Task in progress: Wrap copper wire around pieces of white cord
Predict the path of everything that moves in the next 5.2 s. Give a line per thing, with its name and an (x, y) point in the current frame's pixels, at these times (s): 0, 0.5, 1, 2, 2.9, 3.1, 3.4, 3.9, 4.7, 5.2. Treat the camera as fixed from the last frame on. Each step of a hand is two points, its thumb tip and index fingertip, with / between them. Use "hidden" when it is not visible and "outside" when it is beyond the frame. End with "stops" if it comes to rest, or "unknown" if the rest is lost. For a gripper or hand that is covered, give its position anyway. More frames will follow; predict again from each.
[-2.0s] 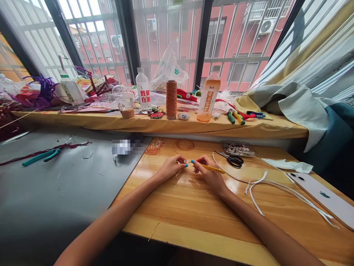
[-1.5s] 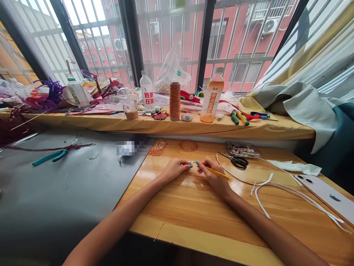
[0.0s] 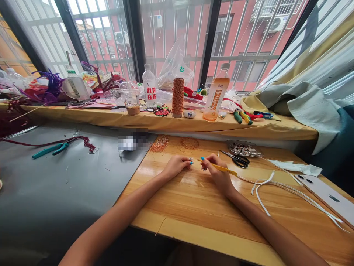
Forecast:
yellow tweezers: (220, 168) (225, 163) (222, 164) (214, 168) (218, 165) (216, 166) (215, 167) (213, 168) stops
small wire-wrapped cord piece: (193, 160) (185, 166) (193, 170) (194, 172) (195, 171) (196, 171) (195, 171) (196, 169) stops
left hand: (191, 163)/(192, 164) (186, 158)/(190, 158) (190, 165)/(195, 161) (190, 170)/(196, 172) (191, 170)/(195, 171) (191, 170)/(195, 171) (191, 170)/(195, 171) (190, 171)/(195, 173) (190, 170)/(195, 173) (193, 172)/(195, 165)
right hand: (203, 159)/(203, 164) (206, 156)/(208, 162) (205, 163)/(205, 160) (199, 167)/(199, 165) (203, 166)/(203, 163) (202, 166)/(201, 164) (200, 167)/(199, 165) (199, 167)/(198, 165) stops

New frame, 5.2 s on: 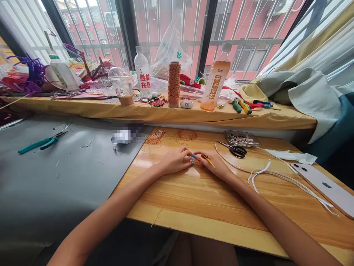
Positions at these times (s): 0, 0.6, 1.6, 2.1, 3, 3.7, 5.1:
yellow tweezers: (209, 160) (236, 146) (145, 151) (160, 149) stops
small wire-wrapped cord piece: (192, 159) (224, 133) hidden hidden hidden hidden hidden
length of white cord: (253, 179) (253, 179) (257, 179) (216, 152) (188, 138) (193, 175) (206, 192)
left hand: (191, 163)/(192, 156) (188, 157)/(192, 145) (164, 149)/(163, 148) (191, 146)/(189, 157) (189, 142)/(192, 145) (190, 141)/(194, 140) (197, 154)/(193, 153)
right hand: (196, 155)/(193, 157) (228, 140)/(225, 139) (238, 167)/(240, 169) (213, 156)/(207, 152) (207, 147)/(202, 153) (203, 150)/(201, 151) (196, 156)/(196, 160)

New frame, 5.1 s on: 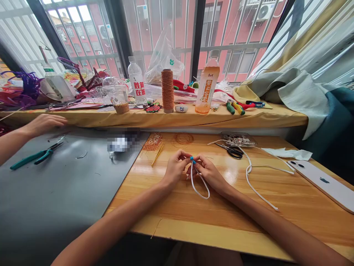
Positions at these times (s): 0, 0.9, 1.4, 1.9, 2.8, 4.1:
length of white cord: (204, 197) (207, 184) (208, 180) (203, 181) (197, 172) (189, 157)
left hand: (194, 158)/(190, 157) (189, 155)/(188, 162) (190, 155)/(191, 154) (187, 154)/(187, 158) (187, 156)/(185, 160) (185, 151)/(184, 152)
right hand: (193, 160)/(193, 164) (190, 166)/(186, 168) (191, 165)/(186, 166) (191, 164)/(192, 158) (193, 164)/(190, 163) (196, 162)/(194, 165)

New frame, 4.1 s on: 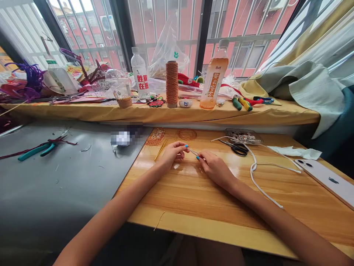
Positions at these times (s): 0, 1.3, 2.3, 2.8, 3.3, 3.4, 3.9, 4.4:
length of white cord: (193, 153) (194, 154) (194, 146) (197, 145) (216, 147) (210, 151) (201, 156) (199, 164)
left hand: (189, 147)/(188, 147) (189, 150)/(190, 150) (181, 146)/(181, 147) (183, 147)/(183, 148) (199, 156)/(202, 161) (197, 155)/(202, 156) (196, 162)/(202, 160) (196, 162)/(200, 163)
right hand: (199, 158)/(198, 162) (199, 159)/(198, 163) (208, 147)/(206, 142) (209, 144)/(209, 145) (217, 140)/(217, 141) (211, 144)/(211, 145) (203, 151)/(201, 150) (201, 152)/(200, 154)

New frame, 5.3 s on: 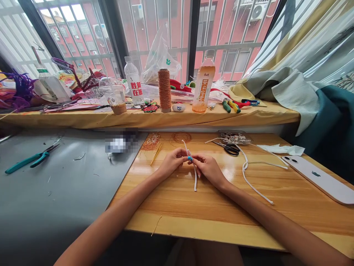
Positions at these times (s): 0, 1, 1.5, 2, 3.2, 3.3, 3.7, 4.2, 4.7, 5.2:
length of white cord: (192, 163) (189, 163) (189, 162) (188, 161) (186, 161) (189, 159) (186, 157) stops
left hand: (191, 157)/(191, 158) (187, 154)/(185, 155) (185, 154)/(184, 155) (186, 153)/(184, 154) (185, 151)/(184, 154) (186, 151)/(186, 153) (187, 154)/(187, 157) (187, 153)/(187, 158) (186, 154)/(186, 158) (184, 154)/(186, 159)
right hand: (191, 158)/(187, 162) (186, 163)/(184, 166) (187, 162)/(185, 168) (186, 163)/(185, 167) (186, 162)/(188, 169) (186, 160)/(188, 167) (186, 163)/(189, 170) (186, 160)/(189, 169) (187, 160)/(185, 162) (186, 162)/(184, 164)

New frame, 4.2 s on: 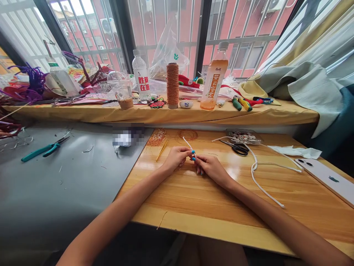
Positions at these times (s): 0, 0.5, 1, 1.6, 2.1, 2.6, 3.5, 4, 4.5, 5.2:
left hand: (194, 151)/(194, 156) (193, 151)/(193, 156) (191, 152)/(193, 157) (193, 151)/(195, 152) (197, 160)/(199, 156) (196, 158)/(200, 157) (198, 159)/(200, 160) (196, 155)/(197, 157) (197, 159)/(198, 161) (196, 159)/(198, 163)
right hand: (193, 158)/(196, 167) (195, 158)/(192, 160) (194, 160)/(191, 162) (197, 156)/(195, 159) (200, 153)/(198, 152) (199, 153)/(197, 153) (199, 156)/(197, 155) stops

